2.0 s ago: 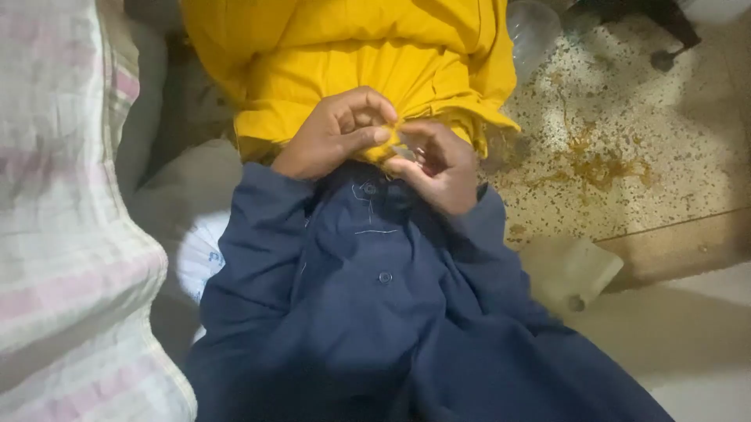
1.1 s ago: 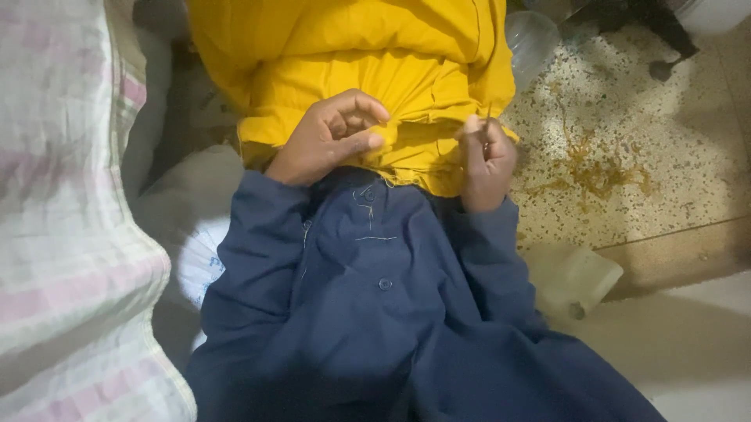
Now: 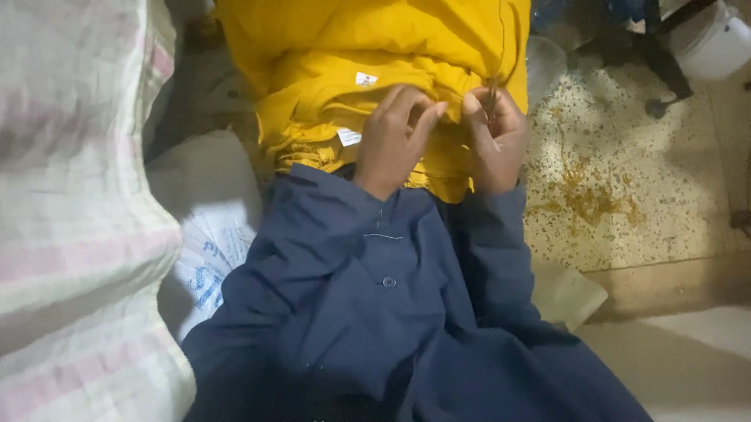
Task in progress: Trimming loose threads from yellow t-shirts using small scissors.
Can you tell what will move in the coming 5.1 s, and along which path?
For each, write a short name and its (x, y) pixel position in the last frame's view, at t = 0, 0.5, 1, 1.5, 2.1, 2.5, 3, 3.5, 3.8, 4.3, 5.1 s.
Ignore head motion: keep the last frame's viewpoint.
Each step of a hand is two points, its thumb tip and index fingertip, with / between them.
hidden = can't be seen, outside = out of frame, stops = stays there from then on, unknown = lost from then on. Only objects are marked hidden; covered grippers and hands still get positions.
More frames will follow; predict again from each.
small metal thread scissors: (492, 103) (521, 100) (452, 143) (419, 204) (408, 169) (411, 149) (398, 192) (437, 139) (442, 161) (398, 198) (442, 142)
yellow t-shirt: (387, 91) (401, 96) (395, 94) (382, 95) (371, 95) (361, 98) (363, 98) (386, 87) (390, 92) (383, 96) (376, 99)
left hand: (443, 107)/(428, 118) (411, 93)/(404, 119) (390, 87)/(384, 117) (372, 86)/(367, 112) (371, 88)/(368, 113) (361, 94)/(369, 120) (350, 90)/(387, 82) (398, 100)/(395, 108) (402, 111)/(397, 118) (391, 104)/(378, 116) (385, 112)/(384, 109)
right hand: (469, 99)/(467, 104) (493, 98)/(488, 101) (412, 134)/(431, 108) (395, 204)/(390, 207) (391, 151)/(383, 159) (387, 133)/(401, 113) (371, 176)/(369, 175) (411, 128)/(418, 115) (405, 146)/(409, 142) (372, 214)/(380, 183) (427, 152)/(450, 133)

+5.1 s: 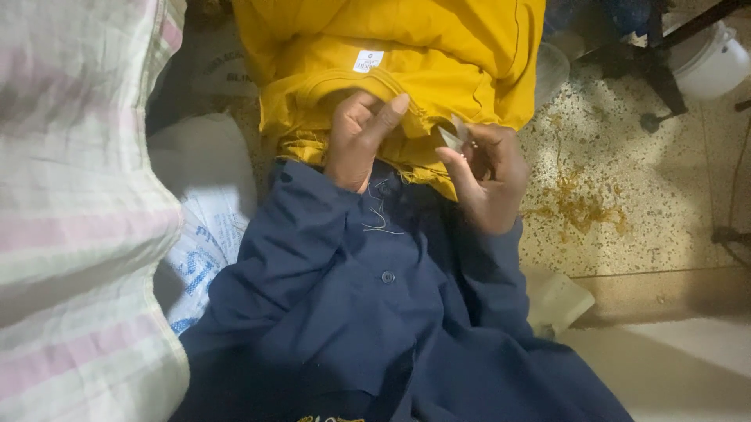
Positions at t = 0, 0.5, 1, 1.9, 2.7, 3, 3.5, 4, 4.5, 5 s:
small metal thread scissors: (458, 140) (447, 132) (435, 120) (465, 97) (455, 86) (444, 72) (330, 123) (371, 130) (378, 131) (376, 136)
yellow t-shirt: (393, 91) (402, 96) (385, 93) (383, 92) (361, 75) (346, 80) (355, 85) (359, 87) (378, 96) (381, 99)
left hand: (402, 105)/(400, 102) (430, 116)/(418, 124) (401, 113)/(401, 126) (433, 215)/(429, 224) (278, 66)/(270, 48) (255, 92)/(261, 74) (252, 96)/(257, 82) (287, 89)/(305, 76) (327, 103)/(343, 115) (331, 107)/(340, 124)
right hand: (441, 148)/(466, 131) (427, 116)/(438, 114) (410, 113)/(418, 108) (437, 102)/(441, 102) (432, 100)/(435, 104) (417, 68)/(425, 80) (308, 128)/(313, 89) (359, 126)/(364, 117) (366, 144)/(383, 126) (363, 149)/(380, 130)

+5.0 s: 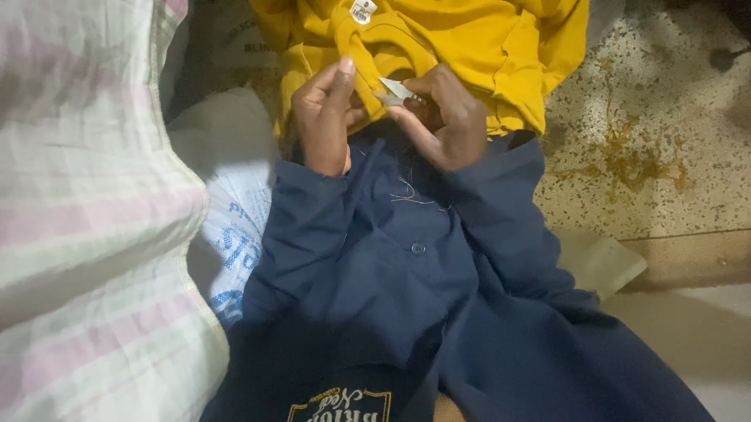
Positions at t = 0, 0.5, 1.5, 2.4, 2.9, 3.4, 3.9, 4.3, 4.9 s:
small metal thread scissors: (400, 94) (402, 93) (395, 91) (394, 89) (390, 97) (389, 148) (372, 152) (383, 99) (376, 74)
left hand: (348, 64)/(359, 84) (346, 60)/(345, 94) (329, 67)/(344, 53) (333, 71)/(347, 62) (337, 71)/(350, 54) (330, 66)/(342, 50) (330, 65)/(347, 62) (324, 69)/(344, 46) (298, 72)/(359, 51)
right hand: (386, 111)/(405, 87) (394, 102)/(404, 91) (385, 102)/(402, 92) (381, 99)/(399, 95) (359, 120)/(380, 66) (363, 144)/(361, 153) (361, 148)/(351, 152) (362, 101)/(378, 73) (343, 92)/(378, 59)

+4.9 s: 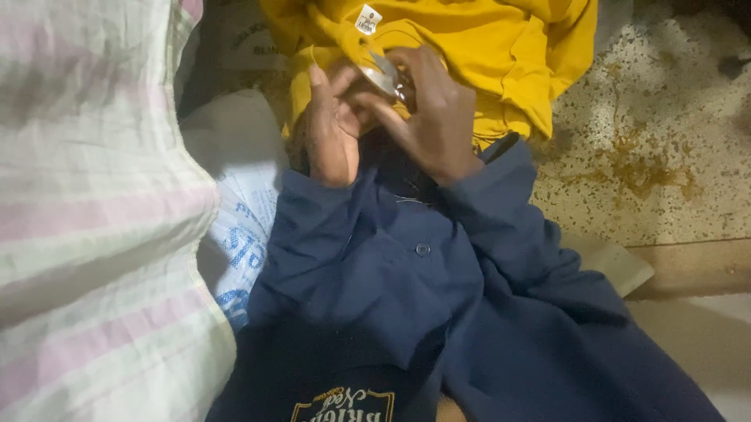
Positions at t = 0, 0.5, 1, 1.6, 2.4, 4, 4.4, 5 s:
small metal thread scissors: (386, 79) (434, 50) (429, 64) (394, 105) (356, 150) hidden hidden (459, 116)
yellow t-shirt: (411, 41) (402, 57) (396, 74) (402, 70) (397, 68) (468, 15) (472, 24) (446, 30)
left hand: (311, 76)/(369, 56) (379, 100)/(372, 85) (379, 104)/(378, 98) (356, 149)/(356, 147) (347, 156)/(348, 154) (460, 17)/(448, 11) (464, 11)/(452, 26) (437, 19)/(443, 21)
right hand: (353, 96)/(389, 63) (413, 67)/(424, 95) (404, 79)/(415, 102) (410, 115)/(402, 136) (367, 141)/(367, 157) outside/(599, 10) (491, 55)/(503, 36) (431, 105)/(445, 95)

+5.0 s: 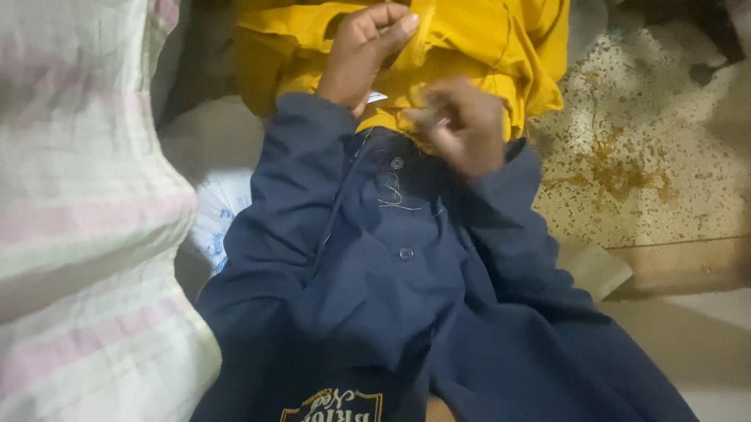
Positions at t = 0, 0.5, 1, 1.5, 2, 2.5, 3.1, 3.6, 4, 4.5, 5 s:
small metal thread scissors: (437, 118) (428, 69) (450, 72) (436, 67) (434, 63) (438, 67) (419, 70) (416, 77) (413, 73) stops
left hand: (413, 24)/(419, 26) (408, 25)/(414, 34) (411, 31)/(417, 33) (413, 32)/(412, 41) (407, 15)/(406, 17) outside (402, 7)/(400, 17) (400, 9)/(404, 18) (398, 12)/(399, 23) (397, 13)/(400, 22) (398, 10)/(405, 15)
right hand: (409, 107)/(423, 98) (419, 76)/(427, 76) (422, 69)/(443, 48) (420, 57)/(419, 42) (418, 60)/(416, 75) (426, 70)/(435, 72) (408, 74)/(420, 79) (410, 84)/(420, 92) (411, 80)/(418, 88) stops

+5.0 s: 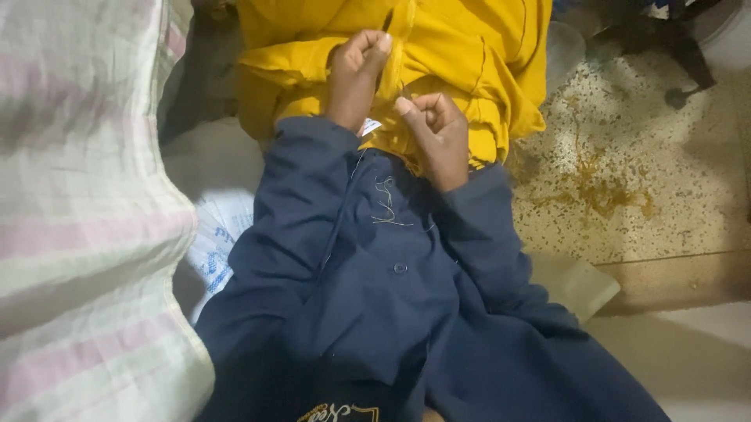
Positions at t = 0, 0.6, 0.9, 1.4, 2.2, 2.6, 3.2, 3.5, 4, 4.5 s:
small metal thread scissors: (407, 94) (407, 88) (405, 87) (413, 83) (413, 84) (423, 93) (437, 91) (486, 82) (539, 62) (557, 62)
yellow t-shirt: (401, 64) (400, 64) (399, 65) (406, 61) (405, 63) (406, 62) (405, 57) (444, 46) (415, 63) (413, 49)
left hand: (388, 40)/(395, 44) (389, 42)/(395, 44) (388, 43)/(395, 46) (396, 38)/(400, 50) (398, 42)/(401, 49) (400, 45)/(402, 51) (402, 76)/(399, 46) (433, 53)/(434, 30) (291, 81)/(294, 55) (278, 74)/(265, 49)
right hand: (403, 101)/(411, 112) (406, 96)/(410, 108) (405, 96)/(408, 107) (410, 94)/(415, 105) (411, 94)/(415, 104) (402, 91)/(415, 85) (422, 89)/(438, 53) (478, 80)/(479, 61) (537, 66)/(537, 68) (527, 81)/(540, 46)

